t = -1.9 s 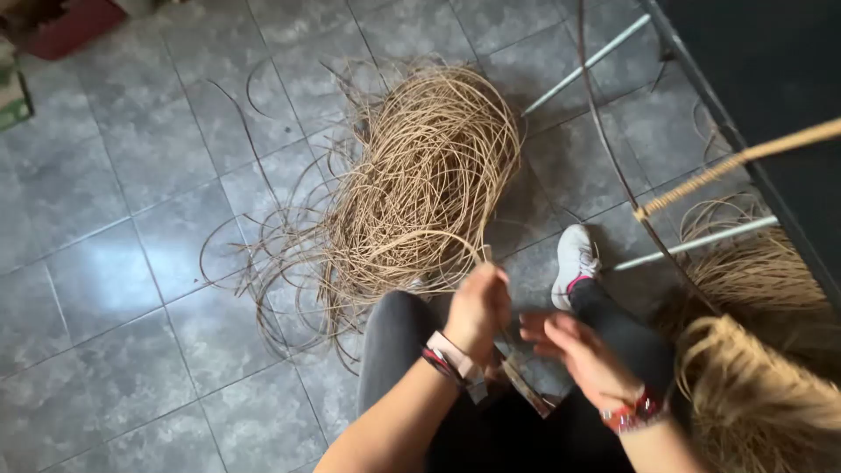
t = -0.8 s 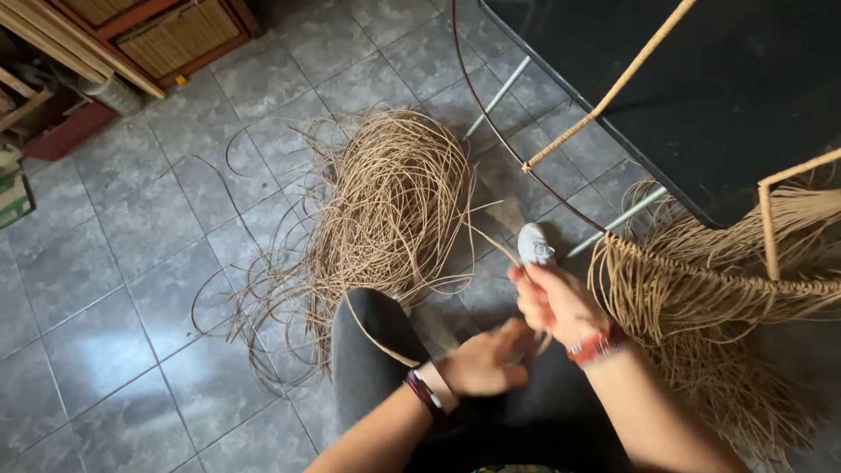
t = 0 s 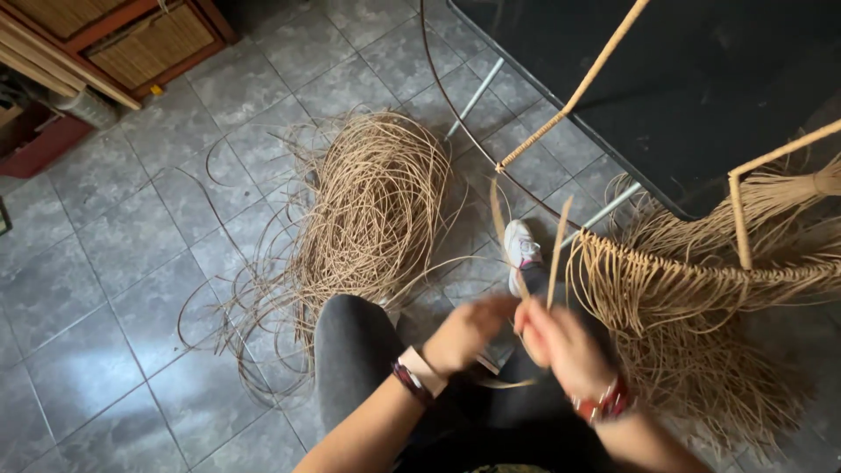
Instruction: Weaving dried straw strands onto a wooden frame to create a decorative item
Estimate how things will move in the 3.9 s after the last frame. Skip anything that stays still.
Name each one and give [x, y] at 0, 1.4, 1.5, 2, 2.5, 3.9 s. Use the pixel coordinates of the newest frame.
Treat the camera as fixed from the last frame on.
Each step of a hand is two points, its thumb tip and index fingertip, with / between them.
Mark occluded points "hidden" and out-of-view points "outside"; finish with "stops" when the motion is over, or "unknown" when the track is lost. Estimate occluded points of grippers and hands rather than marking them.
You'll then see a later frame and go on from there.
long tan straw strand: [523, 381] [535, 375] [528, 322] [528, 319] [563, 317] [544, 293]
left hand: [502, 319]/[525, 307] [504, 292]/[520, 282] [523, 263]/[549, 259] [536, 284]/[564, 301] [520, 299]/[483, 318] [462, 300]/[451, 316]
right hand: [535, 302]/[517, 333] [544, 299]/[540, 331] [526, 319]/[522, 350] [525, 353]/[513, 337] [607, 333]/[599, 345] [610, 317]/[594, 312]

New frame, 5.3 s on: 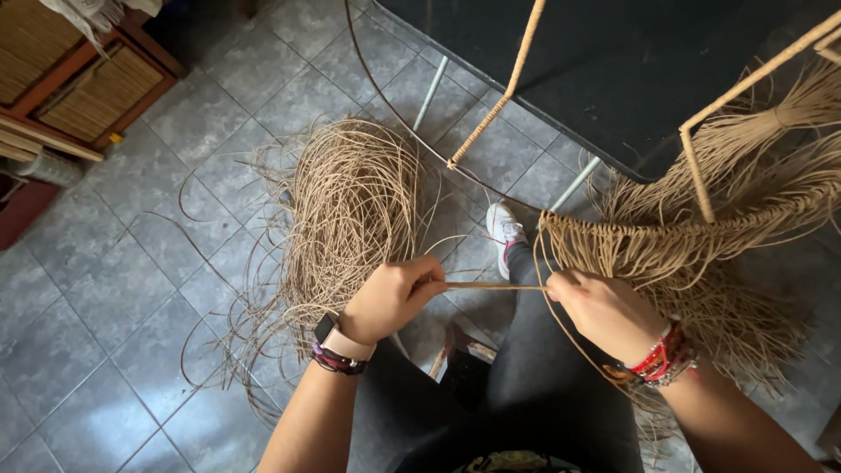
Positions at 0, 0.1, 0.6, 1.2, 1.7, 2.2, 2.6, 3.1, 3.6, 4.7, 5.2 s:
long tan straw strand: [489, 285] [489, 280] [492, 263] [480, 185] [453, 177] [470, 212] [474, 207] [466, 176] [515, 257] [517, 241] [515, 241]
left hand: [446, 288]/[441, 285] [444, 283]/[440, 281] [476, 258]/[467, 241] [492, 233]/[504, 196] [514, 221]/[507, 196] [509, 274]/[499, 272] [519, 271]/[515, 271] [530, 209]/[523, 206] [489, 292]/[497, 300] [518, 326]/[507, 334] [525, 272]/[527, 268]
right hand: [562, 295]/[542, 277] [558, 294]/[550, 286] [537, 250]/[532, 250] [526, 183]/[533, 180] [520, 200]/[525, 204] [516, 258]/[507, 260] [527, 264]/[523, 262] [537, 244]/[538, 241] [529, 249]/[530, 248] [524, 248]/[519, 254] [526, 253]/[521, 255]

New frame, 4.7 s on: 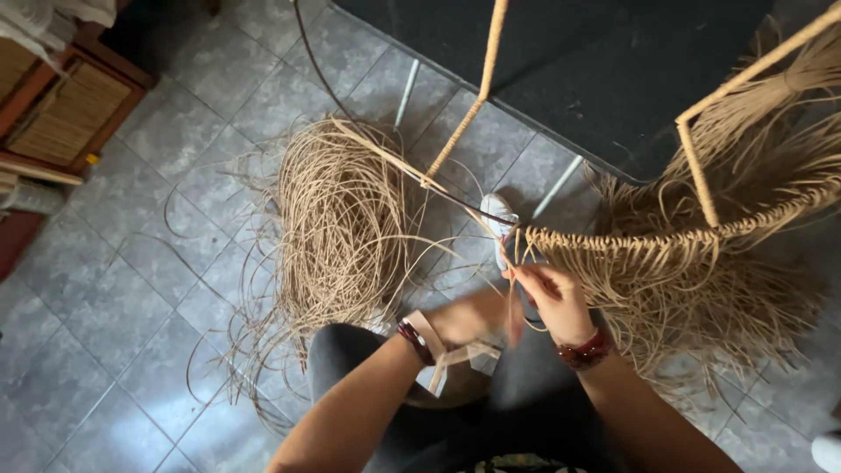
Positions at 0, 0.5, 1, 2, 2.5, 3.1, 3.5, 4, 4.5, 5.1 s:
long tan straw strand: [506, 260] [505, 257] [511, 280] [507, 306] [519, 256] [448, 261] [509, 262] [499, 273] [487, 249] [517, 247]
left hand: [513, 352]/[502, 360] [518, 288]/[521, 281] [513, 320]/[511, 333] [510, 205]/[514, 215] [522, 156]/[506, 188] [491, 141]/[494, 171] [503, 299]/[514, 314] [501, 323]/[504, 321] [454, 295]/[463, 285] [421, 299]/[432, 298]
right hand: [513, 269]/[508, 275] [516, 272]/[511, 274] [515, 268]/[509, 268] [534, 274]/[525, 272] [524, 275]/[528, 301] [521, 297]/[523, 325] [498, 335]/[505, 355] [529, 225]/[529, 214] [533, 243]/[541, 229] [457, 304]/[442, 289]

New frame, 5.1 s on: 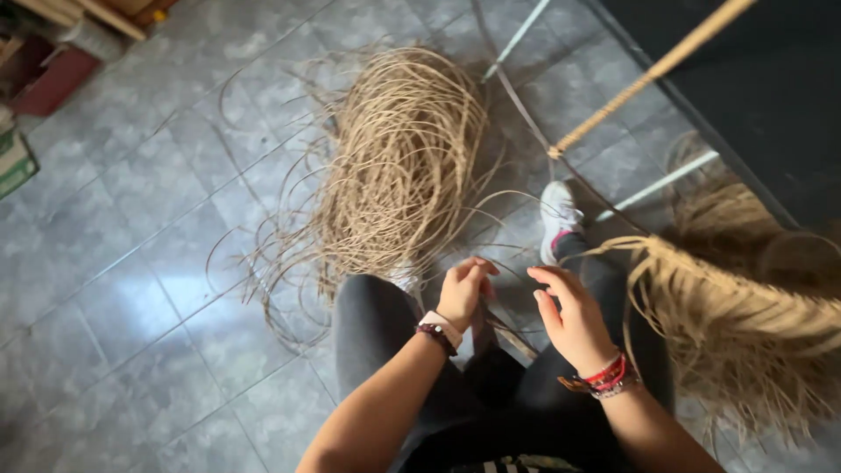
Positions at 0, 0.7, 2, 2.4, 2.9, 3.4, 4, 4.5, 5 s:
long tan straw strand: [499, 194] [476, 160] [486, 251] [506, 306] [477, 373] [517, 375] [554, 435] [556, 467] [569, 423]
left hand: [487, 270]/[499, 272] [444, 186]/[451, 191] [526, 372]/[522, 378] [521, 338]/[531, 333] [487, 275]/[507, 307] [501, 259]/[514, 269] [554, 274]/[588, 266] [535, 287]/[576, 276] [572, 321]/[608, 321]
right hand: [540, 290]/[529, 269] [547, 212]/[540, 222] [504, 262]/[487, 263] [568, 315]/[530, 318] [568, 325]/[530, 329] [555, 339]/[545, 339] [548, 349]/[540, 373] [569, 353]/[540, 367] [560, 358]/[531, 370]

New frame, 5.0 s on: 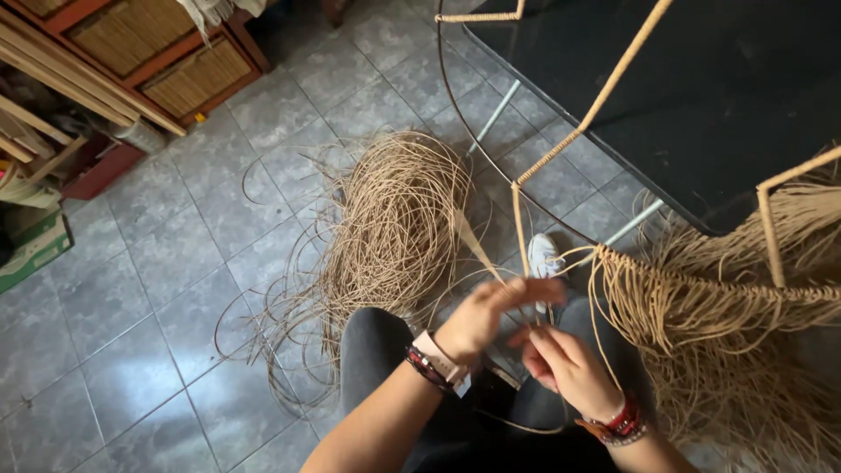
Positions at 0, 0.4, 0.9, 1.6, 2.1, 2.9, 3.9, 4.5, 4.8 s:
long tan straw strand: [532, 361] [525, 330] [532, 336] [591, 366] [601, 344] [561, 300] [554, 313] [517, 222] [497, 182]
left hand: [526, 280]/[560, 288] [513, 266]/[538, 271] [499, 254]/[515, 283] [557, 359]/[550, 352] [595, 376]/[603, 322] [470, 302]/[463, 290] [523, 314]/[514, 312] [542, 263]/[539, 247] [534, 252]/[560, 216]
right hand: [531, 334]/[510, 350] [533, 346]/[513, 359] [545, 359]/[531, 348] [624, 382]/[636, 401] [618, 363]/[633, 374] [664, 346]/[668, 355] [597, 331]/[579, 317] [606, 243]/[591, 238] [582, 221]/[585, 222]

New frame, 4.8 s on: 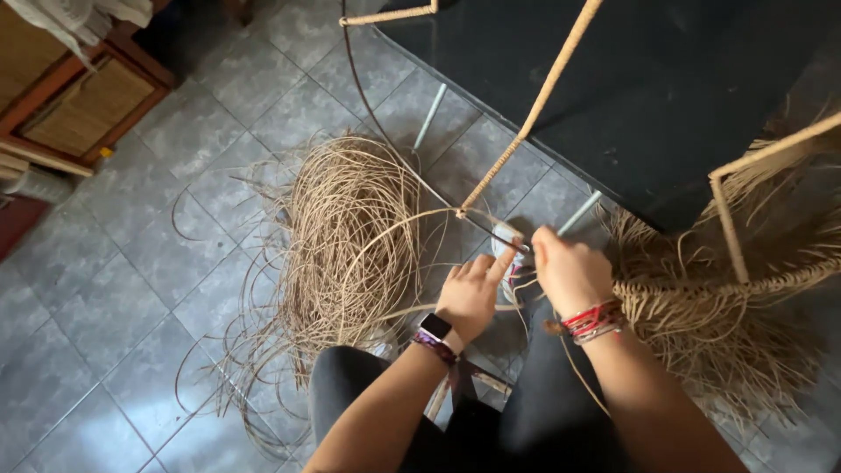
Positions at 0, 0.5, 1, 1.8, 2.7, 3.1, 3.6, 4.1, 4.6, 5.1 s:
long tan straw strand: [440, 212] [479, 263] [476, 238] [523, 287] [530, 308] [526, 296] [521, 299] [527, 320] [526, 350] [506, 322]
left hand: [492, 283]/[512, 244] [515, 332]/[511, 331] [544, 268]/[539, 258] [520, 321]/[526, 333] [544, 407]/[522, 429] [531, 384]/[520, 396] [530, 359]/[524, 352] [530, 360]/[526, 365] [546, 350]/[535, 356] [540, 306]/[534, 293]
right hand: [537, 244]/[540, 242] [538, 316]/[523, 302] [547, 295]/[551, 287] [533, 305]/[532, 303] [544, 317]/[537, 303] [539, 306]/[533, 303] [538, 307]/[534, 302] [540, 305]/[536, 298] [542, 306]/[540, 300] [543, 312]/[534, 302]

